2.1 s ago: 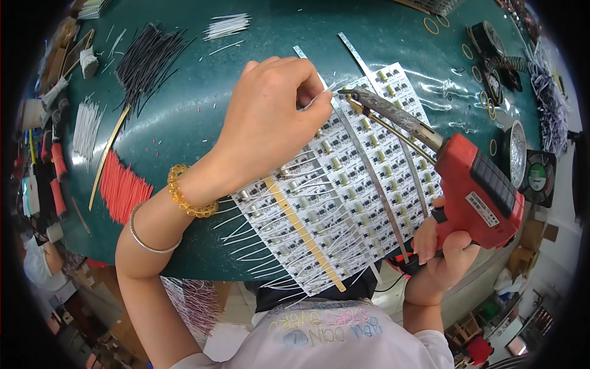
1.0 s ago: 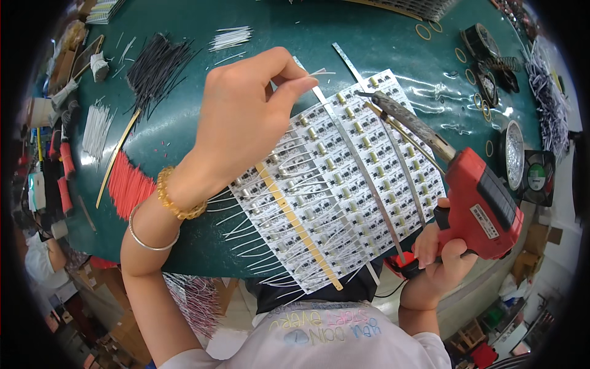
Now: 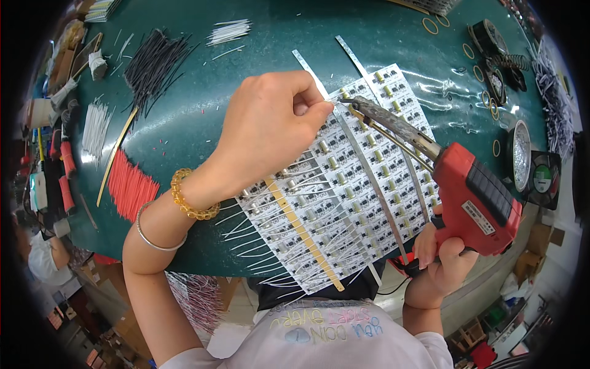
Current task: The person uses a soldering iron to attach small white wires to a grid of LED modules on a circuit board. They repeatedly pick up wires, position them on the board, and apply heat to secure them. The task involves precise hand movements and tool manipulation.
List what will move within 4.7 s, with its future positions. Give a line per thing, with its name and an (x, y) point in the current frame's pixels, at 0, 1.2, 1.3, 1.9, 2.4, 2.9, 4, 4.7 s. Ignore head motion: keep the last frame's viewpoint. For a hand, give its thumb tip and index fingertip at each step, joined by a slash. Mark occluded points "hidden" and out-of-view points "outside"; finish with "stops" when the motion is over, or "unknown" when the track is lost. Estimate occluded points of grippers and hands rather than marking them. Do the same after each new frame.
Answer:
red soldering gun: (458, 173) (467, 193) (466, 192) (458, 181) (467, 187) (460, 192) (454, 190) (470, 206)
small bunch of white wires: (330, 101) (337, 106) (333, 108) (333, 107) (332, 108) (339, 118) (334, 117) (339, 119)
left hand: (326, 106)/(311, 111) (326, 111)/(318, 109) (328, 113)/(316, 112) (330, 115)/(316, 116) (330, 113)/(314, 116) (333, 123)/(320, 126) (333, 122)/(318, 124) (329, 123)/(326, 117)
right hand: (460, 241)/(443, 202) (462, 260)/(454, 208) (462, 261)/(452, 207) (457, 247)/(443, 207) (460, 254)/(450, 205) (462, 257)/(447, 209) (447, 247)/(441, 214) (459, 267)/(452, 216)

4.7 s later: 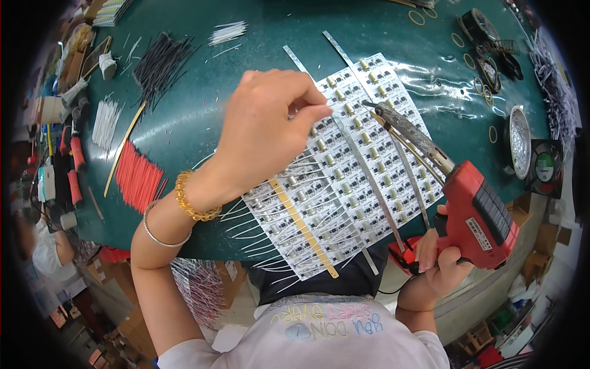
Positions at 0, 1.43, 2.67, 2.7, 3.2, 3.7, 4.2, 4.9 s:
red soldering gun: (466, 189) (463, 189) (470, 196) (469, 195) (460, 198) (451, 192) (452, 193) (462, 194)
small bunch of white wires: (327, 106) (321, 113) (326, 104) (324, 105) (314, 127) (315, 128) (315, 128) (312, 124)
left hand: (318, 110)/(315, 105) (319, 119)/(316, 113) (312, 112)/(307, 108) (314, 113)/(308, 109) (319, 131)/(306, 132) (320, 132)/(305, 134) (321, 132)/(306, 134) (322, 128)/(306, 128)
right hand: (457, 251)/(449, 203) (451, 251)/(444, 204) (456, 252)/(447, 206) (456, 252)/(447, 206) (457, 262)/(444, 208) (446, 254)/(438, 211) (442, 252)/(440, 209) (457, 259)/(446, 205)

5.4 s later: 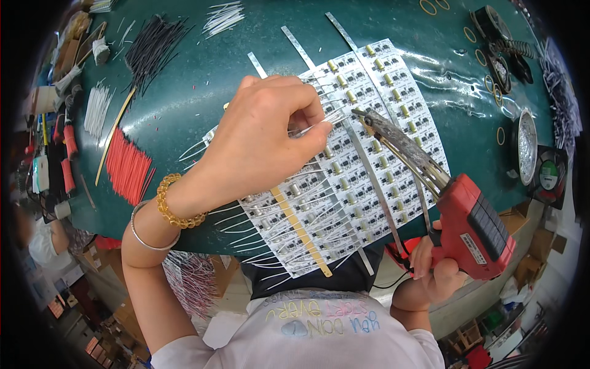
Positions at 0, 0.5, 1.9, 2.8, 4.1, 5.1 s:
red soldering gun: (461, 202) (465, 205) (463, 217) (460, 228) (466, 235) (458, 237)
small bunch of white wires: (318, 123) (317, 124) (327, 131) (333, 135) (335, 141) (338, 143)
left hand: (323, 129)/(306, 128) (322, 128)/(304, 128) (334, 132)/(319, 137) (343, 137)/(329, 138) (345, 144)/(332, 146) (346, 141)/(333, 146)
right hand: (454, 268)/(442, 217) (455, 271)/(446, 214) (449, 281)/(441, 222) (446, 288)/(438, 231) (449, 292)/(441, 233) (441, 291)/(433, 232)

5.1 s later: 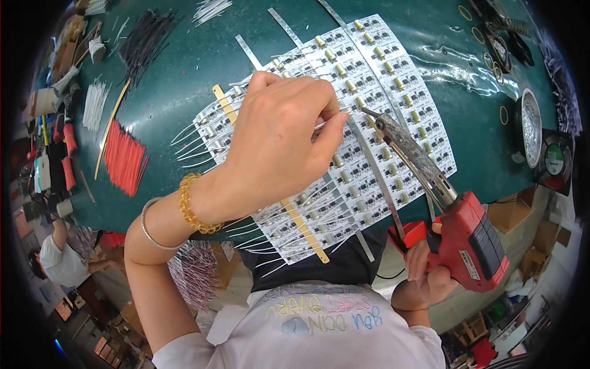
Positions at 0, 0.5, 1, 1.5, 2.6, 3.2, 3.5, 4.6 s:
red soldering gun: (464, 220) (478, 229) (458, 223) (456, 224) (475, 235) (451, 232) (464, 238) (455, 238)
small bunch of white wires: (330, 120) (346, 124) (337, 126) (337, 125) (352, 124) (346, 132) (343, 136) (346, 143)
left hand: (338, 118)/(325, 123) (342, 129)/(328, 132) (342, 126)/(324, 132) (345, 124)/(327, 127) (350, 130)/(336, 131) unknown
right hand: (446, 279)/(437, 215) (456, 288)/(446, 227) (439, 282)/(432, 232) (436, 276)/(436, 227) (450, 289)/(447, 226) (422, 276)/(432, 235) (434, 290)/(437, 232) (428, 290)/(434, 242)

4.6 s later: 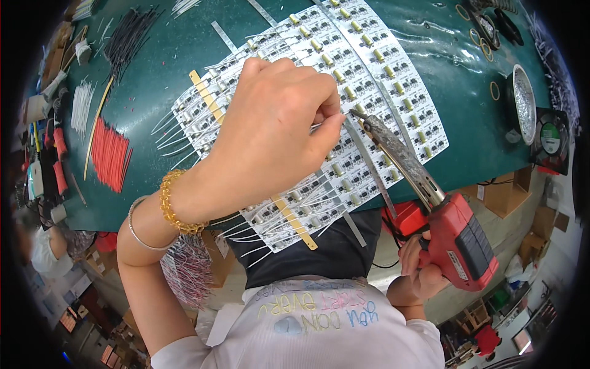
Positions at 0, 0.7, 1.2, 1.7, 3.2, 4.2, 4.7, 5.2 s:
red soldering gun: (452, 220) (461, 221) (476, 212) (474, 216) (461, 236) (453, 235) (459, 240) (472, 240)
small bunch of white wires: hidden hidden (186, 2) outside (329, 125) (337, 131) (341, 129) (367, 123)
left hand: (333, 117)/(323, 118) (335, 118)/(325, 117) (180, 6)/outside outside/(180, 4) (335, 127)/(317, 128) (343, 132)/(325, 138) (345, 131)/(327, 138) (342, 132)/(342, 130)
right hand: (427, 276)/(430, 226) (440, 279)/(435, 214) (455, 263)/(447, 210) (449, 260)/(442, 215) (434, 286)/(430, 229) (435, 291)/(426, 231) (430, 290)/(428, 234) (448, 294)/(438, 230)

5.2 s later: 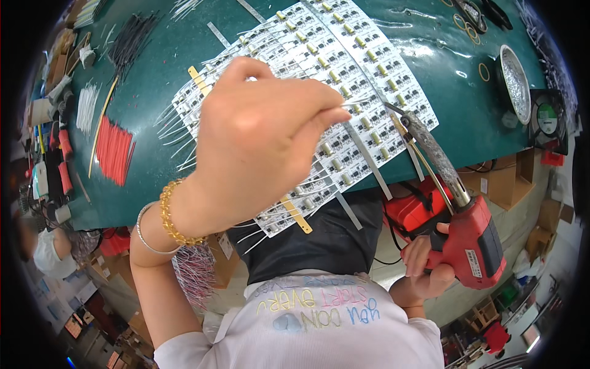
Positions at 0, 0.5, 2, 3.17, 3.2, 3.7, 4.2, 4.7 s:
red soldering gun: (472, 221) (454, 229) (460, 234) (459, 238) (459, 238) (465, 239) (447, 237) (456, 237)
small bunch of white wires: (350, 103) (334, 116) (342, 122) (341, 125) (341, 125) (353, 128) (348, 137) (349, 136)
left hand: (328, 114)/(327, 111) (335, 122)/(321, 128) (340, 130)/(328, 136) (342, 133)/(326, 137) (341, 133)/(326, 137) (345, 134)/(332, 139) (342, 140)/(331, 145) (342, 141)/(332, 144)
right hand: (451, 278)/(437, 215) (439, 284)/(429, 220) (441, 290)/(430, 224) (430, 290)/(427, 228) (430, 290)/(428, 228) (441, 291)/(434, 227) (433, 286)/(424, 231) (439, 292)/(433, 227)

